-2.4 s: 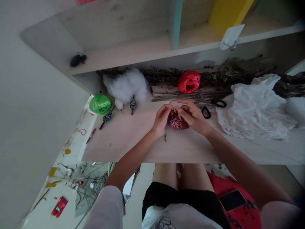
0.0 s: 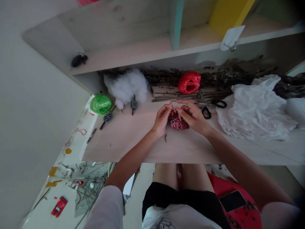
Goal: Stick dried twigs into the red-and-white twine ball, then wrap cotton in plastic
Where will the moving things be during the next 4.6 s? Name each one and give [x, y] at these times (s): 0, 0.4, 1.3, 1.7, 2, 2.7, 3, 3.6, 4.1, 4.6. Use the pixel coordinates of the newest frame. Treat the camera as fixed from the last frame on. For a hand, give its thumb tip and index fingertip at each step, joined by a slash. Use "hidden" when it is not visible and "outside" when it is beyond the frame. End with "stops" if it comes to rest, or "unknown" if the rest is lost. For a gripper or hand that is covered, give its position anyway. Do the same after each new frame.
left hand: [172, 104]/[173, 112] [172, 104]/[173, 112] [172, 104]/[173, 112] [173, 104]/[174, 113] [174, 104]/[174, 113] [174, 105]/[173, 113] [172, 104]/[173, 112] [178, 107]/[174, 114] [174, 106]/[170, 112] [173, 106]/[169, 111]

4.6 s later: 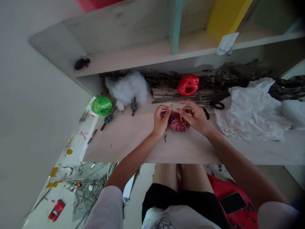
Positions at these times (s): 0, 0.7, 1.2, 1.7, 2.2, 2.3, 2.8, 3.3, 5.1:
short dried twig: hidden hidden hidden [173, 110] [175, 108] [175, 108] [175, 109] hidden [157, 120]
right hand: [178, 111]/[178, 105] [181, 112]/[180, 105] [181, 111]/[181, 105] [181, 109]/[181, 103] [187, 106]/[190, 98] [188, 105]/[192, 98] [188, 105]/[189, 99] [182, 112]/[181, 110] [187, 107]/[185, 105]

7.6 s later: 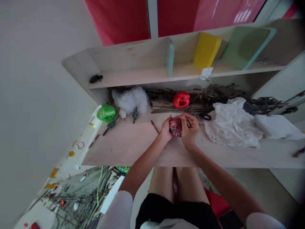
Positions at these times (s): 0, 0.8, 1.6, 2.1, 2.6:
red-and-white twine ball: [176, 127] [176, 127] [184, 131] [185, 130] [176, 124]
right hand: [184, 117]/[185, 115] [181, 122]/[180, 120] [189, 125]/[188, 125] [190, 127]/[189, 127] [183, 120]/[182, 122]

